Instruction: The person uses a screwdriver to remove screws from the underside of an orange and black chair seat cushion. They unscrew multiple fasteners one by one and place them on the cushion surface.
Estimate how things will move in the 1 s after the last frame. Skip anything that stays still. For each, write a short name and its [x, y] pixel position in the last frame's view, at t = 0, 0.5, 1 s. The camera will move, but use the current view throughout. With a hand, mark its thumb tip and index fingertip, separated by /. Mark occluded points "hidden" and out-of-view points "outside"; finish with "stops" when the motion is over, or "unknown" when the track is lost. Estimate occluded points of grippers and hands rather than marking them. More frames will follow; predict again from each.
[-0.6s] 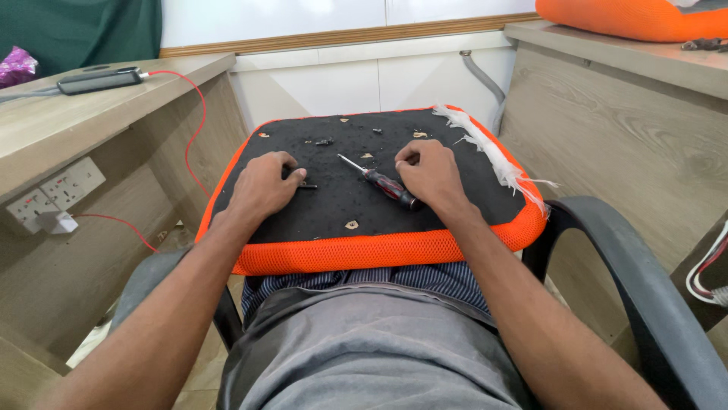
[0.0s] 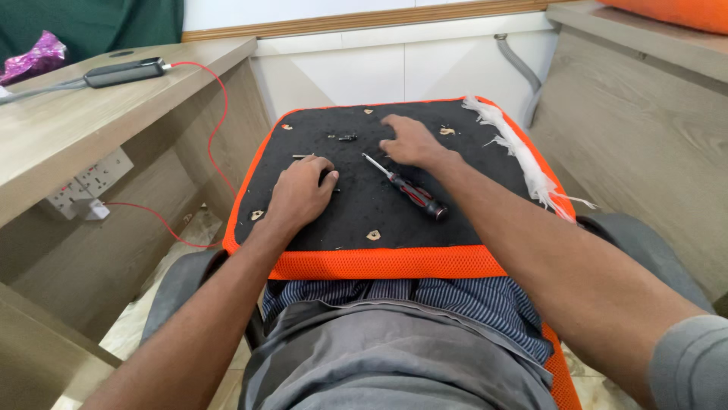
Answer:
screwdriver with black and red handle: [406, 188] [407, 195] [422, 190]
left hand: [334, 174]/[330, 172] [336, 176]/[333, 175] [334, 191]/[325, 185]
right hand: [386, 143]/[387, 123] [356, 151]/[355, 146] [410, 136]/[407, 139]

